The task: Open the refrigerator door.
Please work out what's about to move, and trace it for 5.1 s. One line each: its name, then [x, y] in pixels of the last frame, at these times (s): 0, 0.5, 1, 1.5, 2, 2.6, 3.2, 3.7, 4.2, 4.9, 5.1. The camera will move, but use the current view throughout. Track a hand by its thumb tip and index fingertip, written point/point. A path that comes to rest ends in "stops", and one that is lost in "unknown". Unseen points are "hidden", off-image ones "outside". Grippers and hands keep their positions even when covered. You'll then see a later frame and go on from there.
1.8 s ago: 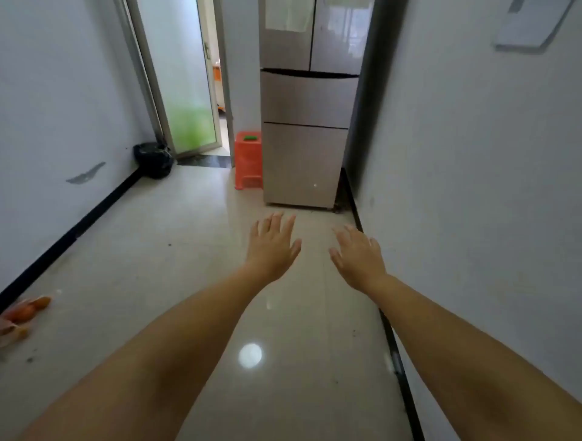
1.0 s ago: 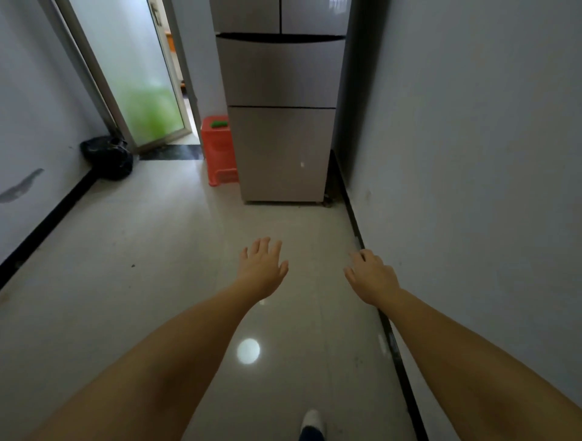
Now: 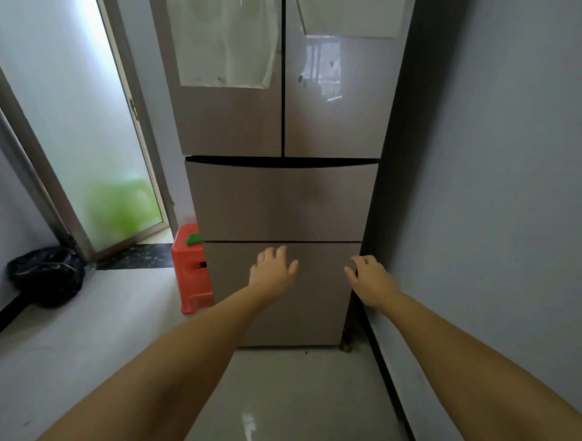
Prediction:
right upper refrigerator door: [341, 77] [341, 77] [349, 71] [354, 84] [428, 59] [442, 65] [389, 121] [389, 121] [389, 121] hidden hidden
left upper refrigerator door: [226, 77] [226, 77] [226, 77] [226, 77] [226, 77] [226, 77] [226, 77] [227, 74] [230, 79] [160, 55] [131, 49]
left hand: [294, 260]/[283, 246] [300, 157]/[298, 168] [291, 139]/[296, 154] [319, 143]/[310, 149] [421, 131]/[419, 132] [465, 130]/[454, 127] [308, 159]/[313, 160] [252, 146]/[258, 150] [231, 150]/[242, 163] [143, 76]/[100, 48] [97, 84]/[53, 56]
right hand: [346, 266]/[352, 256] [326, 157]/[324, 163] [328, 142]/[320, 155] [360, 160]/[358, 162] [427, 149]/[455, 119] [475, 148]/[494, 121] [354, 123]/[344, 123] [269, 109]/[278, 100] [274, 132]/[278, 105] [184, 131]/[172, 124] [150, 133]/[143, 129]

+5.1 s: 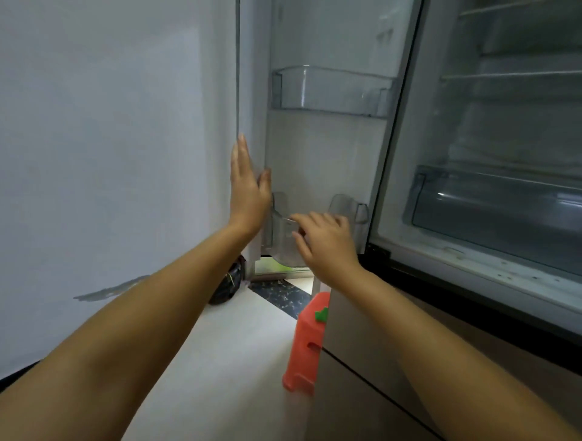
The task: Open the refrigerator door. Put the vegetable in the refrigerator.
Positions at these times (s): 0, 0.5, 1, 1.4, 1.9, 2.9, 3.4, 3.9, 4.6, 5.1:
left upper refrigerator door: [318, 132] [313, 120] [290, 161] [290, 161] hidden hidden hidden hidden hidden hidden
left hand: [266, 167]/[239, 137] [254, 168]/[233, 138] [194, 375]/[185, 349] outside unknown
right hand: [295, 232]/[293, 222] [282, 230]/[272, 197] [299, 382]/[289, 352] outside unknown

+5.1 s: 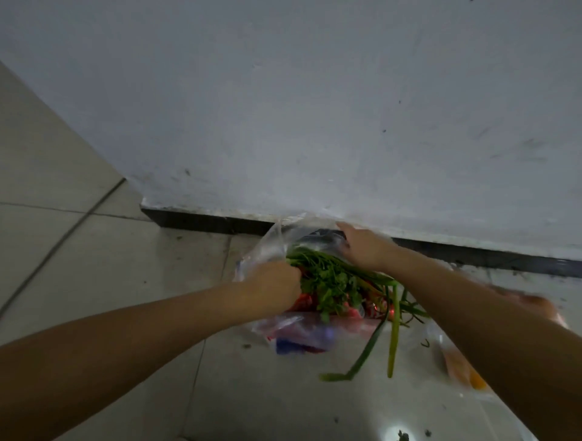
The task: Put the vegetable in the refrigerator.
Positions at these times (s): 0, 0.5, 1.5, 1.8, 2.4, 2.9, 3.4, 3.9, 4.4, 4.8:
bunch of leafy cilantro: [327, 277] [332, 278] [283, 318] [270, 311] [220, 308] [218, 327] hidden hidden hidden hidden
long green onion stalk: [387, 296] [384, 290] [381, 324] [381, 332] [379, 330] [436, 338] hidden hidden hidden hidden
plastic bag with soda cans: [309, 286] [314, 300] [314, 300] [314, 300] [314, 300] [314, 300] [314, 300] [314, 300] hidden hidden
left hand: [295, 280]/[285, 291] [315, 237]/[314, 251] [278, 268]/[286, 277] [269, 281]/[267, 283] [277, 265]/[276, 280] [300, 265]/[288, 273] unknown
right hand: [337, 241]/[336, 228] [345, 251]/[333, 249] [286, 254]/[274, 247] [293, 258]/[285, 252] [295, 271]/[280, 244] [341, 255]/[348, 271] unknown

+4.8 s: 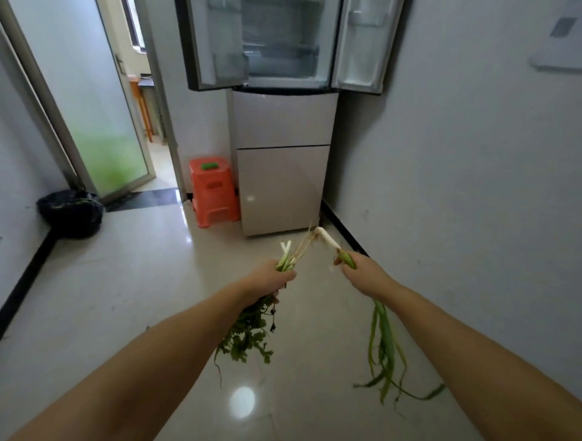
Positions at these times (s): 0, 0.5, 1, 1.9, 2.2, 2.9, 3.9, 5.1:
bunch of leafy cilantro: [256, 314] [290, 164] [296, 109] [264, 53] [256, 47] [255, 53] [280, 23] [281, 34]
long green onion stalk: [380, 314] [384, 166] [364, 101] [317, 40] [298, 10] [270, 38] [287, 34] [287, 34]
left hand: [297, 273]/[293, 276] [319, 139]/[316, 142] [314, 86]/[312, 91] [275, 32]/[274, 35] [263, 28]/[262, 31] [259, 29]/[260, 33] [260, 18]/[265, 21] [272, 29]/[268, 23]
right hand: [341, 261]/[332, 263] [357, 129]/[353, 136] [341, 76]/[337, 79] [289, 17]/[289, 17] [276, 11]/[274, 9] [254, 35]/[253, 30] [277, 25]/[276, 25] [290, 29]/[291, 23]

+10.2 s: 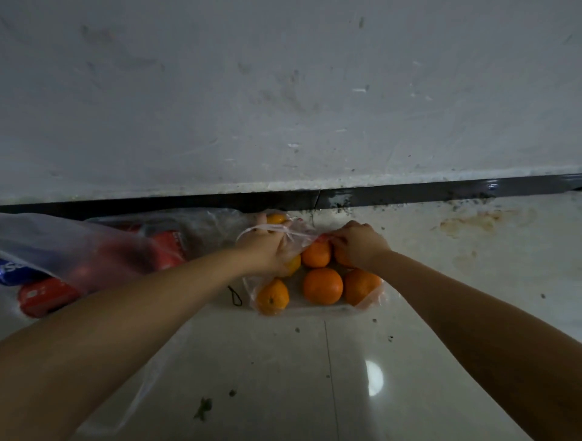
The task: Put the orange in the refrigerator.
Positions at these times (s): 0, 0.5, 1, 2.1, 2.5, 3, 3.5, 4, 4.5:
deep-colored orange: [322, 286] [322, 286] [316, 299] hidden hidden hidden hidden hidden hidden
left hand: [291, 271]/[291, 222] [269, 265]/[272, 269] [250, 314]/[255, 305] unknown
right hand: [331, 235]/[325, 232] [329, 237]/[329, 225] [317, 317]/[302, 280] unknown

